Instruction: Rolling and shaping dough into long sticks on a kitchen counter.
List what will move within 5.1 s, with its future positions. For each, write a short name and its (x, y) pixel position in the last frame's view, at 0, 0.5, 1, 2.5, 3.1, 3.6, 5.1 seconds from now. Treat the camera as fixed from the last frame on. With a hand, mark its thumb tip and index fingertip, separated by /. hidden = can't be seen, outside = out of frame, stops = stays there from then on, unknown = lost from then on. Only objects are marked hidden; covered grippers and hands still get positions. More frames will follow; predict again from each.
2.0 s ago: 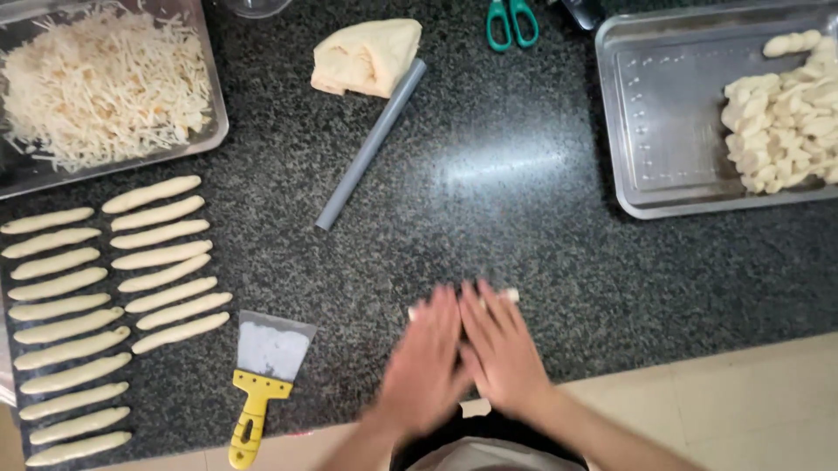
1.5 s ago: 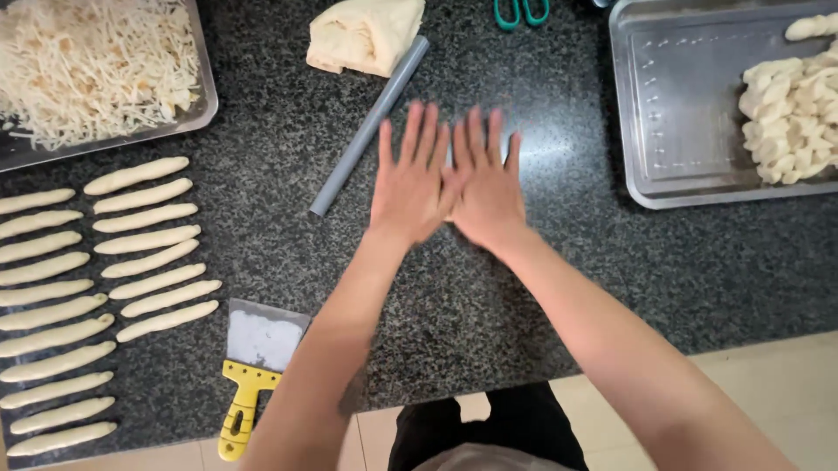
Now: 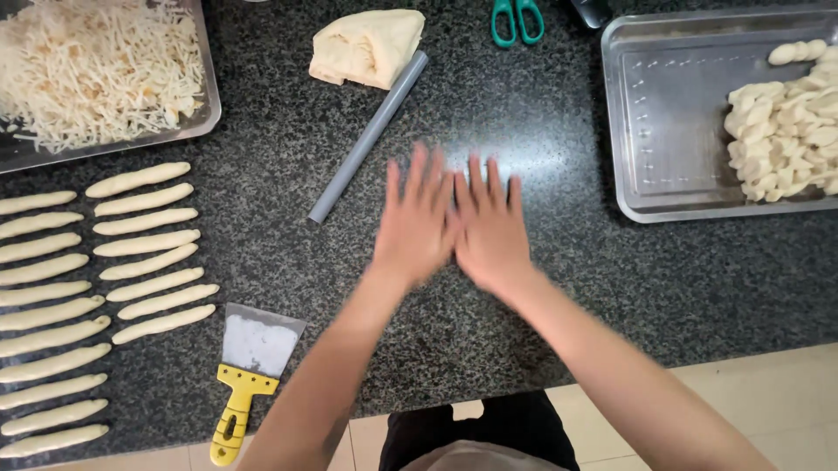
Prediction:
long rolled dough stick: (448, 226) (449, 231) hidden (359, 312) (177, 323) (181, 314) (161, 327)
yellow-handled dough scraper: (247, 378) (247, 378) (247, 378) (247, 378) (247, 378) (247, 378) (286, 336)
gray rolling pin: (368, 136) (368, 136) (368, 136) (368, 136) (368, 136) (368, 136) (423, 142)
left hand: (457, 209)/(451, 168) (458, 183)/(445, 132) (462, 337)/(455, 287) (331, 346)/(327, 311) (133, 351)/(136, 335) (130, 349)/(130, 335) (281, 373)/(239, 345)
right hand: (450, 212)/(454, 170) (457, 183)/(464, 138) (461, 338)/(458, 289) (395, 316)/(383, 296) (207, 325)/(208, 312) (219, 317)/(220, 302) (405, 222)/(397, 200)

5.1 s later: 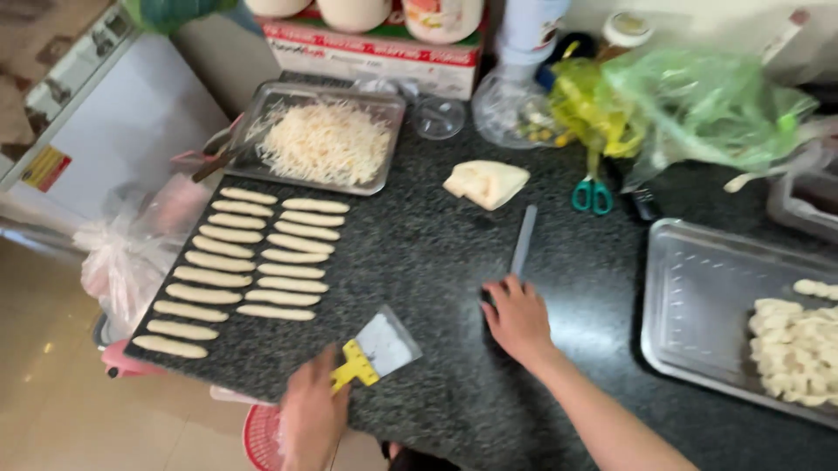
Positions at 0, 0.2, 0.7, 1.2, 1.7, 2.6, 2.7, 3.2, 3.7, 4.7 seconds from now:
yellow-handled dough scraper: (361, 361) (368, 353) (446, 269) (463, 180) (515, 172) (500, 166) (501, 183) (486, 189) (499, 163) (478, 170)
gray rolling pin: (520, 255) (567, 257) (607, 256) stops
folded lump of dough: (487, 183) (487, 183) (487, 183) (487, 183) (518, 183) (534, 123) (534, 123) (534, 123) (513, 151) (499, 169)
pale dough piece: hidden hidden hidden hidden hidden (522, 205) (525, 201) (515, 224) (532, 250) (532, 250)
left hand: (345, 390)/(329, 350) (358, 389)/(346, 376) (441, 267)/(440, 249) (478, 181)/(469, 191) (513, 180)/(510, 184) (508, 170)/(499, 174) (510, 187)/(499, 191) (502, 199)/(488, 200) (498, 174)/(490, 178) (491, 180)/(473, 182)
right hand: (488, 306)/(488, 288) (555, 306)/(543, 278) (524, 272)/(526, 250) (514, 206)/(540, 182) (509, 195)/(529, 186) (518, 214)/(544, 199) (513, 212)/(541, 201) (515, 245)/(525, 228) (493, 195)/(516, 172) (511, 221)/(532, 205)

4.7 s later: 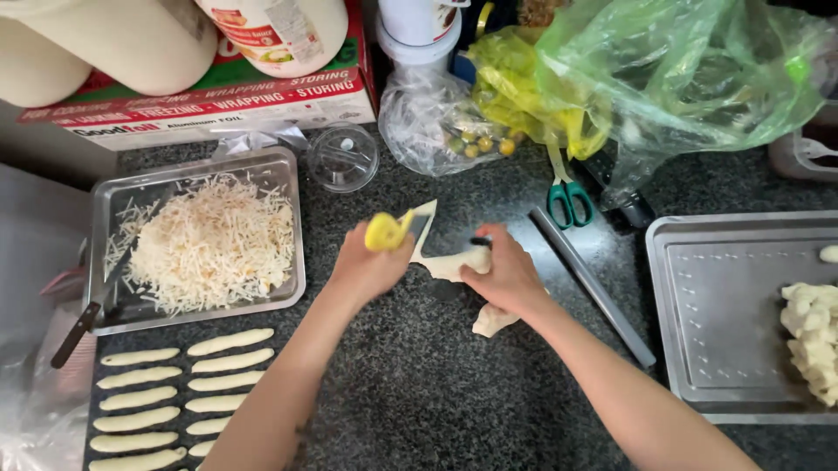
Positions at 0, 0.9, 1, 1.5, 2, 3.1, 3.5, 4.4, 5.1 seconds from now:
yellow-handled dough scraper: (397, 230) (386, 208) (390, 211) (392, 205) (346, 290) (389, 380) (414, 336) (420, 405) (497, 358)
folded lump of dough: (423, 220) (406, 216) (406, 219) (397, 225) (387, 231) stops
pale dough piece: (496, 318) (496, 318) (496, 318) (496, 318) (496, 318) (496, 318) (496, 318) (487, 354) (477, 351)
pale dough piece: (458, 263) (487, 250) stops
pale dough piece: hidden hidden hidden (409, 249) (401, 334) (408, 349) (412, 352) (421, 359) (421, 359)
left hand: (416, 244)/(396, 241) (390, 225)/(387, 227) (393, 223)/(392, 226) (393, 224)/(388, 222) (366, 309)/(350, 301) (390, 392)/(391, 387) (417, 360)/(405, 353) (439, 409)/(433, 404) (497, 376)/(488, 366)
right hand: (459, 269)/(478, 234) (400, 239)/(412, 197) (397, 240)/(411, 202) (399, 259)/(422, 240) (402, 343)/(413, 320) (407, 370)/(414, 340) (413, 373)/(415, 345) (496, 377)/(500, 337) (503, 384)/(496, 350)

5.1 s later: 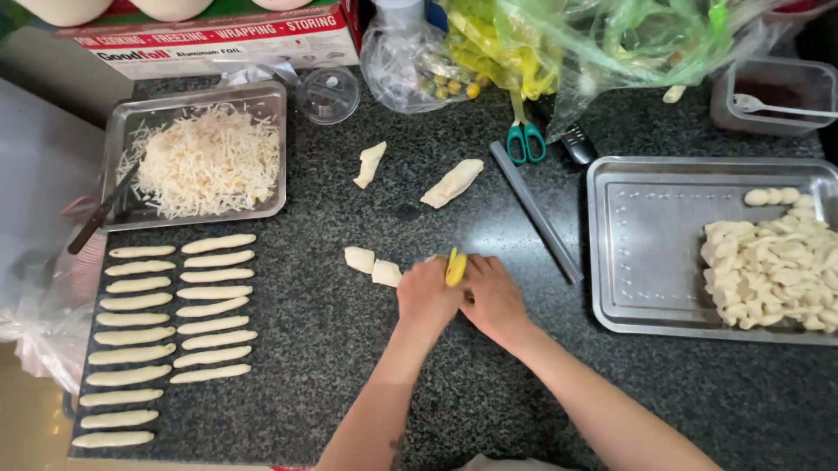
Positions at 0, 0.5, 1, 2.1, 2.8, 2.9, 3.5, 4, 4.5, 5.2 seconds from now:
yellow-handled dough scraper: (454, 268) (430, 313) (492, 287) (386, 211) (463, 175) (453, 165) (480, 202) (396, 224) (313, 350) (281, 421)
pale dough piece: (452, 183) (452, 183) (452, 183) (446, 194) (464, 193) (467, 192) (436, 184) stops
rounded dough piece: hidden hidden hidden (495, 286) (495, 286) (495, 286) (495, 286) (495, 284) (493, 285) (457, 282)
left hand: (451, 281)/(447, 277) (435, 319)/(433, 325) (491, 300)/(481, 297) (409, 210)/(403, 214) (458, 191)/(452, 195) (450, 185)/(446, 187) (486, 212)/(467, 213) (422, 225)/(412, 231) (334, 345)/(338, 348) (289, 416)/(297, 408)
right hand: (460, 296)/(457, 266) (476, 298)/(482, 273) (479, 297)/(485, 276) (444, 216)/(454, 186) (461, 205)/(458, 183) (467, 208)/(475, 178) (468, 209)/(475, 195) (507, 279)/(505, 270) (495, 294)/(500, 281) (463, 307)/(445, 272)

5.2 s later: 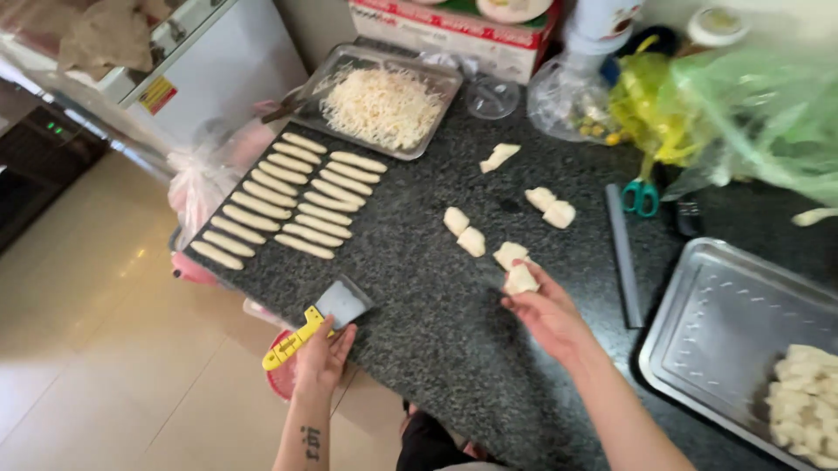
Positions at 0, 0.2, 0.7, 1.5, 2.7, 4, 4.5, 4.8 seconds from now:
yellow-handled dough scraper: (318, 322) (322, 313) (338, 307) hidden hidden (341, 318) stops
folded lump of dough: (499, 157) (499, 157) (499, 157) (494, 156) (541, 171) stops
pale dough piece: (511, 254) (511, 254) (511, 254) (511, 254) (511, 254) (504, 276) (530, 234) (516, 232)
pale dough piece: (471, 242) (471, 242) (471, 242) (471, 242) (471, 242) (490, 224) (505, 194) (505, 194)
rounded dough piece: (520, 279) (529, 283) (589, 302) (597, 263) (590, 234) (599, 236) stops
left hand: (327, 321)/(333, 321) (334, 322)/(339, 325) (356, 299)/(343, 315) (486, 169)/(490, 139) (490, 177)/(506, 161) (486, 222)/(486, 213) (524, 200)/(524, 225) (506, 192)/(511, 218)
right hand: (518, 297)/(515, 263) (548, 276)/(526, 268) (613, 283)/(586, 291) (575, 256)/(597, 243) (573, 241)/(582, 223) (492, 273)/(515, 268) (529, 229)/(545, 225) (518, 234)/(527, 231)

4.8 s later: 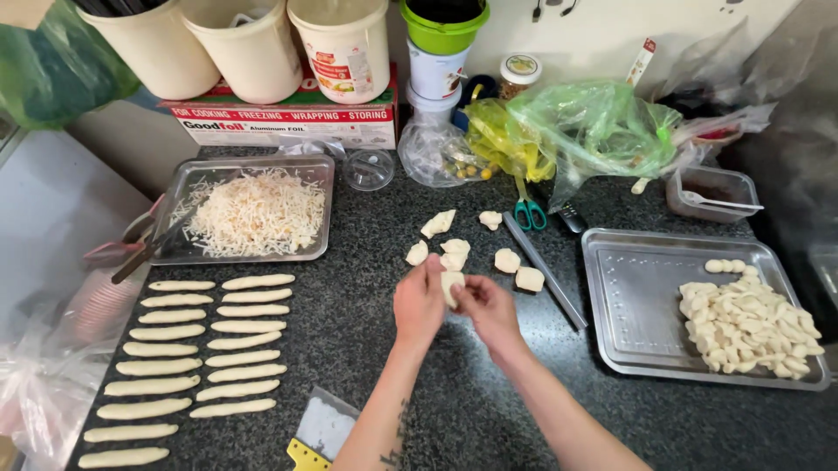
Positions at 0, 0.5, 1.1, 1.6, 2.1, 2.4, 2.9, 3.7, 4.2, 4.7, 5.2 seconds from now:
gray rolling pin: (543, 270) (543, 270) (543, 270) (543, 270) (544, 255) (502, 280) (473, 339) (473, 350) (478, 383) (468, 327) (472, 305)
pale dough piece: (452, 287) hidden hidden (488, 324) (488, 331) (475, 343) stops
left hand: (435, 258)/(444, 277) (442, 268)/(441, 288) (452, 282)/(475, 310) (457, 286)/(488, 318) (498, 367)/(495, 338) (487, 388)/(475, 352) (454, 337)/(442, 321) (453, 335)/(446, 306) (437, 400)/(448, 367) (449, 299)/(442, 265) (455, 304)/(440, 271)
right hand: (454, 288)/(458, 280) (457, 281)/(444, 296) (461, 275)/(465, 301) (505, 281)/(484, 314) (562, 302)/(571, 294) (527, 316)/(540, 322) (497, 331)/(506, 332) (492, 325)/(498, 298) (509, 390)/(509, 368) (483, 295)/(495, 261) (493, 269)/(512, 237)

